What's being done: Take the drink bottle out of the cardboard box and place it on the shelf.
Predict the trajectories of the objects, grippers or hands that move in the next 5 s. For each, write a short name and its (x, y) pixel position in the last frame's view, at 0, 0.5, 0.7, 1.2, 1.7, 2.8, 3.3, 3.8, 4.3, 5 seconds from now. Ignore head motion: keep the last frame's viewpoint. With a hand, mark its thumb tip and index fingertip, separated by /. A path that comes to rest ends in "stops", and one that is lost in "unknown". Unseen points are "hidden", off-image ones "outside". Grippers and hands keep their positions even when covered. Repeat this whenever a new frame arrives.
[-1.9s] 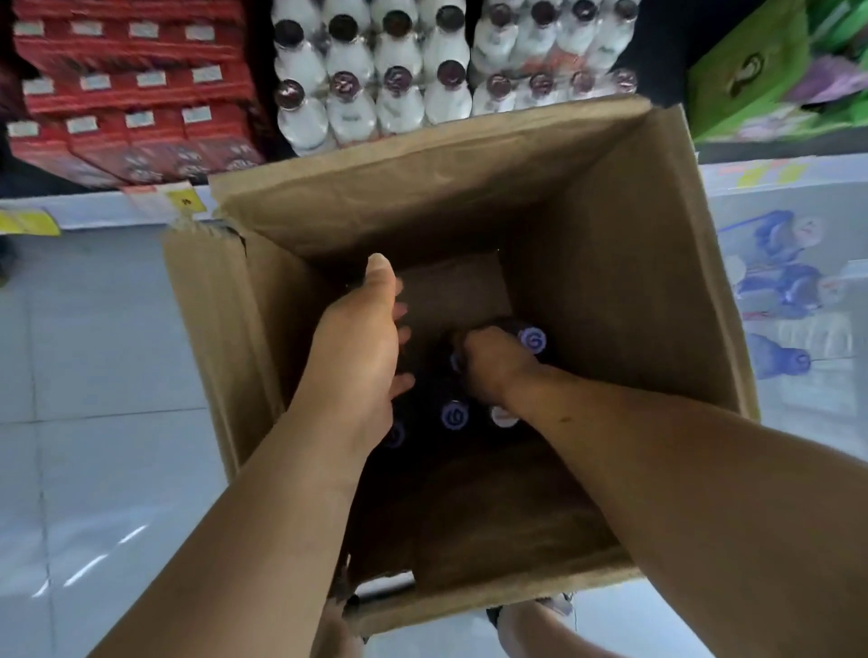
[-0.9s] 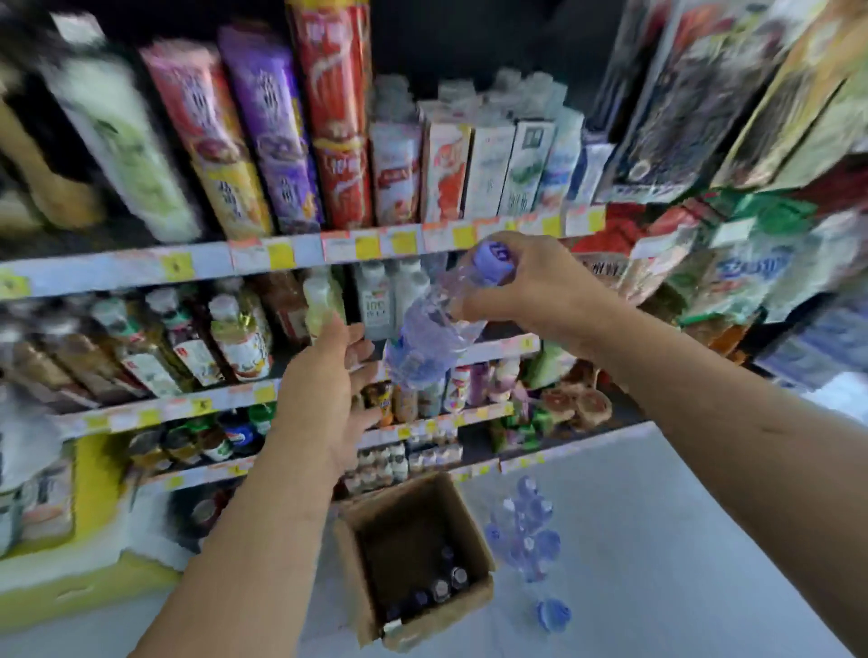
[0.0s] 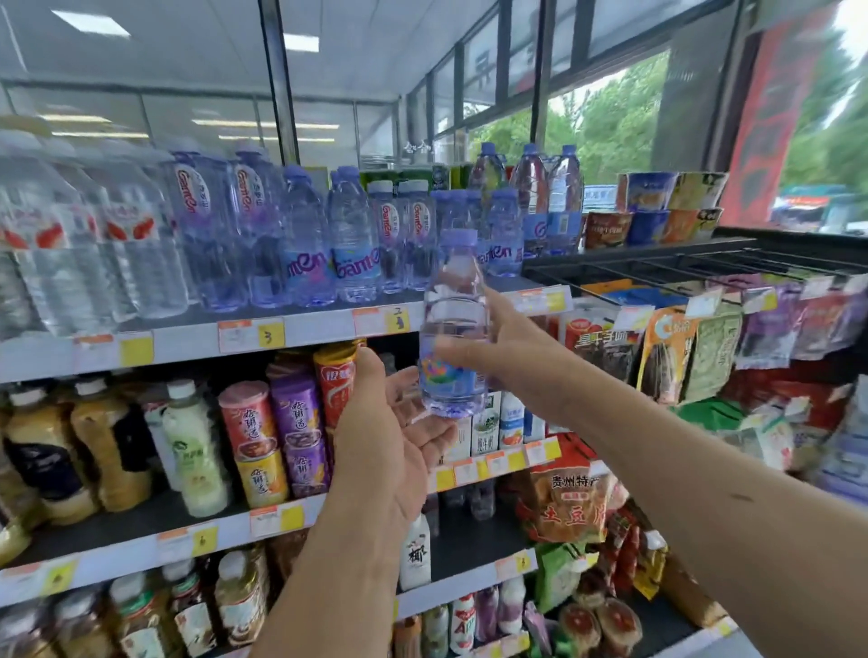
small purple-capped water bottle: (454, 326) (464, 261) (491, 235) (504, 230) (507, 241) (488, 239) stops
left hand: (363, 348)/(427, 367) (370, 267)/(426, 292) (380, 253)/(419, 269) (375, 214)/(399, 233) (391, 211)/(412, 228) (414, 238)/(422, 256) (419, 398)/(448, 414) outside outside outside
right hand: (431, 344)/(439, 297) (435, 279)/(453, 272) (468, 253)/(485, 236) (488, 244)/(507, 222) (492, 273)/(509, 246) (492, 265)/(509, 240) (484, 399)/(485, 389) outside outside outside

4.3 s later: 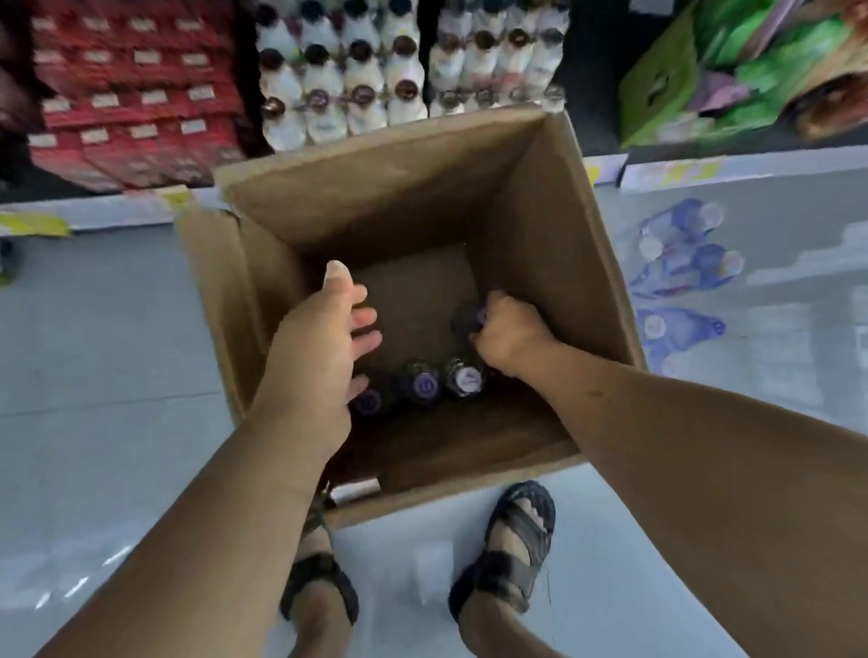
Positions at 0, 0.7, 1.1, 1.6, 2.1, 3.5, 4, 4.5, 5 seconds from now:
left hand: (337, 266)/(370, 286) (315, 192)/(381, 229) unknown

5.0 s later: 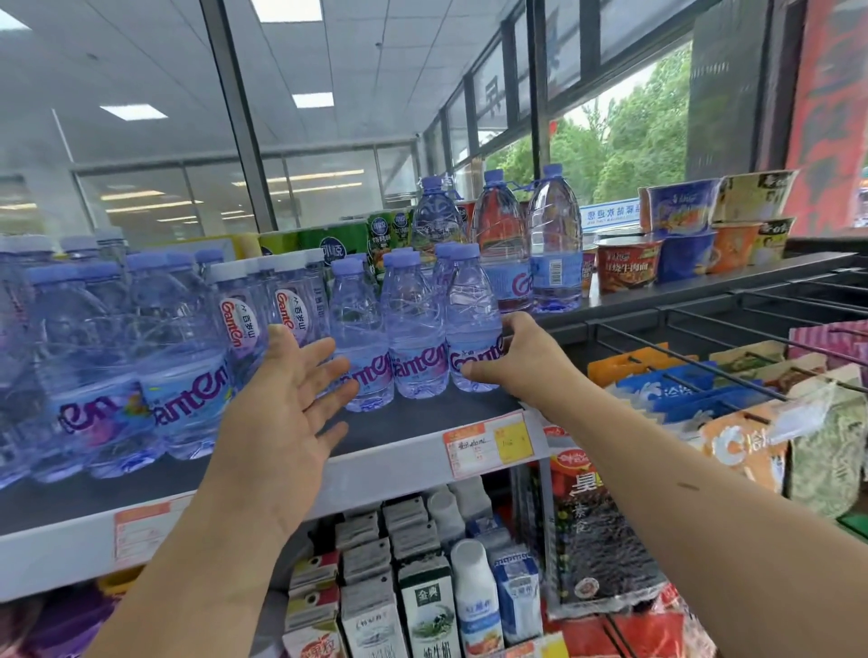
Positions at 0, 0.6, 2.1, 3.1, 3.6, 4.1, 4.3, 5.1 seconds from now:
white-capped Ganten water bottle: outside outside outside outside outside hidden outside (52, 432)
left hand: (278, 326)/(338, 340) (242, 365)/(324, 377) outside outside outside outside outside outside/(9, 493)
right hand: (460, 368)/(490, 328) (462, 384)/(492, 333) outside outside outside unknown

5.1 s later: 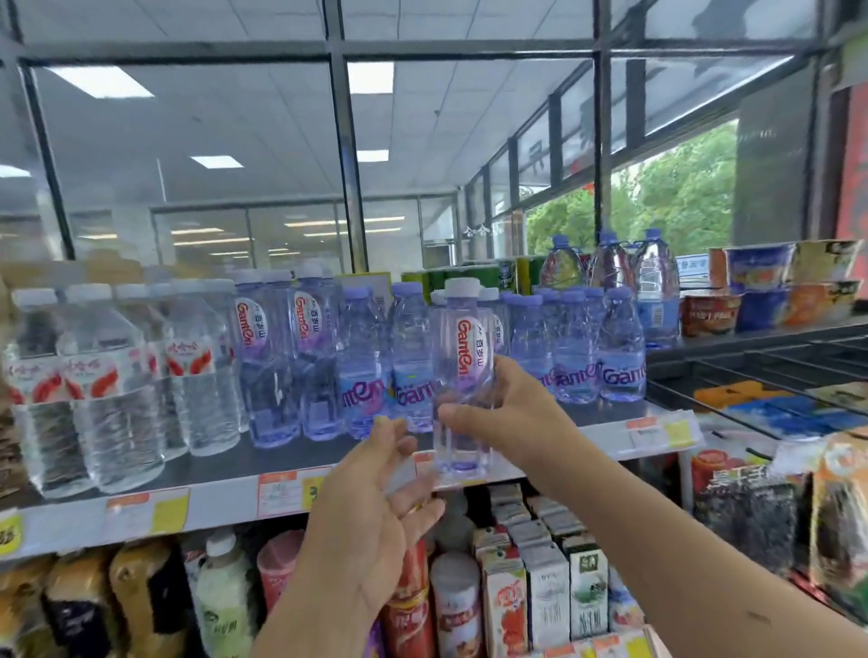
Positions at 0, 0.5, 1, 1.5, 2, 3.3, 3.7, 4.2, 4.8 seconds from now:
white-capped Ganten water bottle: (464, 380) (481, 363) (467, 363) stops
left hand: (386, 414)/(417, 419) (336, 360)/(371, 370) (364, 349)/(393, 362) (388, 368)/(413, 379) (389, 437)/(421, 447) outside outside outside outside
right hand: (435, 412)/(457, 382) (466, 391)/(483, 367) (451, 402)/(478, 371) (449, 401)/(479, 375) (459, 442)/(475, 409) outside outside outside outside

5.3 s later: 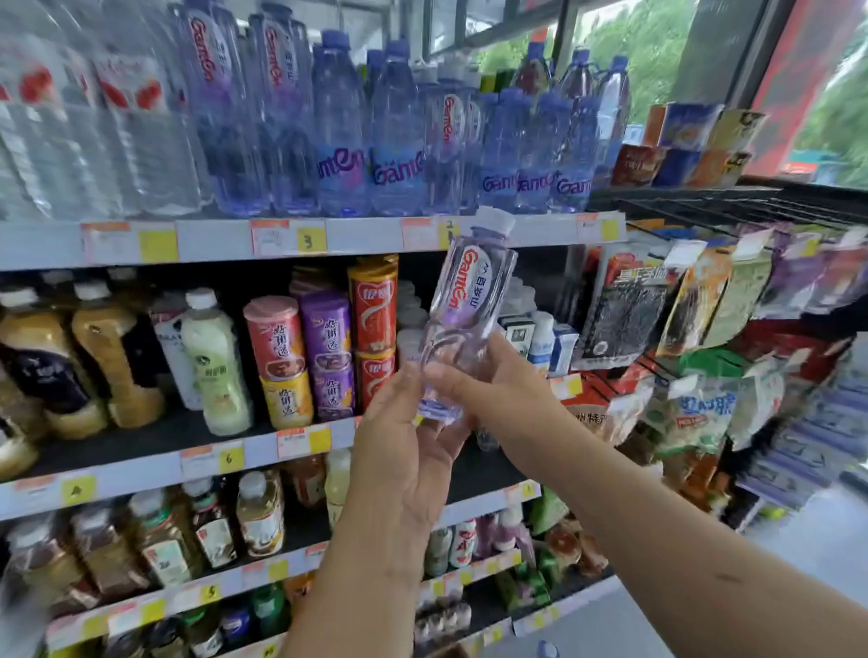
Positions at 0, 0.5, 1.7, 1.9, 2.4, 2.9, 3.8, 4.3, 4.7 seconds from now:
white-capped Ganten water bottle: (464, 312) (511, 192) (481, 152) (482, 151) (489, 142) stops
left hand: (418, 366)/(439, 362) (505, 251)/(489, 250) (442, 89)/(445, 117) (463, 105)/(458, 132) (440, 154)/(448, 181) (396, 343)/(430, 356) outside outside outside
right hand: (421, 372)/(437, 345) (500, 243)/(505, 223) (471, 174)/(491, 157) (470, 175)/(495, 160) (475, 182)/(502, 167) (455, 356)/(470, 330) outside outside outside

